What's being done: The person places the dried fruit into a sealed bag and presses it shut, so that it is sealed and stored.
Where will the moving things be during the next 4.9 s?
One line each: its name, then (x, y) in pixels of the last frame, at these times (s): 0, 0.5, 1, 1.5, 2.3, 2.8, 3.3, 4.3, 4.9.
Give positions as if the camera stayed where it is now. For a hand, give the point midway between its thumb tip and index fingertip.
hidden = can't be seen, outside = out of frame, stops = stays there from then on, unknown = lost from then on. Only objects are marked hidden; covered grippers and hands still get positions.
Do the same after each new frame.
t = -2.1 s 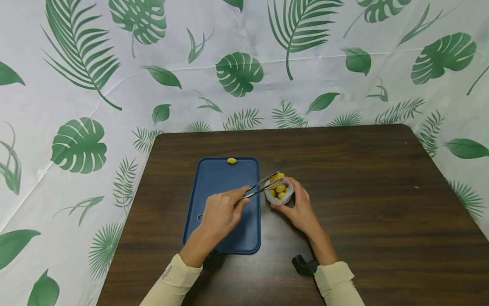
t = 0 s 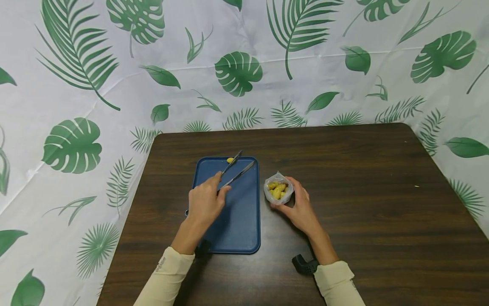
metal tongs: (222, 183) (220, 182) (218, 181) (218, 180) (215, 178) (215, 179) (215, 179) (211, 175) (209, 174)
left hand: (228, 179) (226, 177) (224, 177) (222, 177) (220, 174) (220, 176) (220, 179) (216, 174) (215, 173)

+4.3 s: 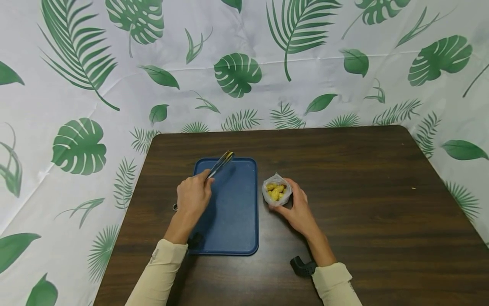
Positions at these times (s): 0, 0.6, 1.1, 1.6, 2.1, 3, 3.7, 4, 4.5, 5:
metal tongs: (209, 176) (207, 175) (205, 174) (206, 174) (210, 175) (222, 181) (233, 188) (238, 189) (243, 192) (239, 192)
yellow dried fruit piece: (229, 156) (228, 153) (228, 150) (230, 151) (235, 152) (249, 158) (262, 165) (267, 168) (272, 173) (273, 188)
left hand: (215, 174) (213, 173) (211, 172) (212, 172) (216, 174) (228, 178) (240, 184) (244, 187) (250, 191) (247, 190)

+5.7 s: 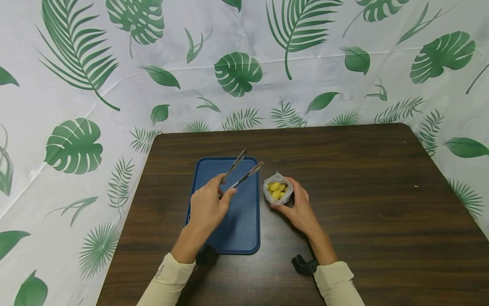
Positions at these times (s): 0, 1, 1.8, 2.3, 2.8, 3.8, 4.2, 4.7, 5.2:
metal tongs: (225, 186) (203, 180) (191, 182) (183, 185) (179, 186) (170, 192) (167, 194) (167, 196) (168, 203)
left hand: (234, 183) (211, 177) (197, 178) (190, 180) (185, 182) (175, 188) (172, 194) (170, 192) (255, 175)

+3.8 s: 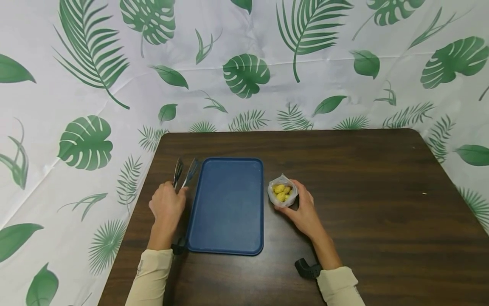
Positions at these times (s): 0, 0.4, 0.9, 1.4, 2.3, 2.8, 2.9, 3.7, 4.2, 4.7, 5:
metal tongs: (176, 190) (173, 193) (174, 194) (175, 201) stops
clear zip bag of dried fruit: (282, 192) (282, 192) (283, 192) (283, 192) (285, 195) (292, 185) (294, 187) (297, 194) (302, 179) (311, 193) (305, 196)
left hand: (181, 186) (177, 193) (176, 190) (260, 177) (278, 184) (277, 169) (281, 170) (284, 178) (286, 196) (289, 203) (293, 186)
right hand: (286, 194) (285, 194) (287, 194) (292, 192) (302, 196) (319, 185) (321, 184) (322, 180) (332, 169) (346, 171) (335, 174)

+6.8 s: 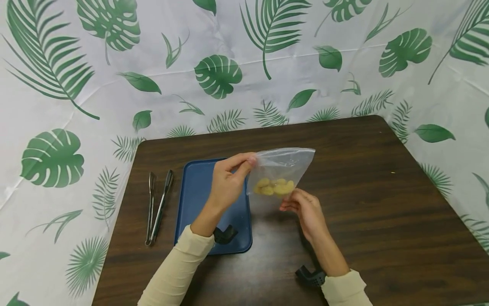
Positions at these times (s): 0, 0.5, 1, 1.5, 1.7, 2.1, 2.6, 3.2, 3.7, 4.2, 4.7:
clear zip bag of dried fruit: (279, 173) (285, 180) (275, 187) (277, 203) (276, 207) (275, 208) (274, 209) (276, 212) stops
left hand: (259, 158) (272, 161) (262, 166) (264, 188) (266, 189) (269, 194) (271, 196) (276, 198) (279, 202) (273, 203) (259, 201)
right hand: (290, 195) (307, 186) (302, 179) (301, 193) (299, 193) (296, 196) (292, 197) (285, 201) (281, 203) (284, 206) (291, 205)

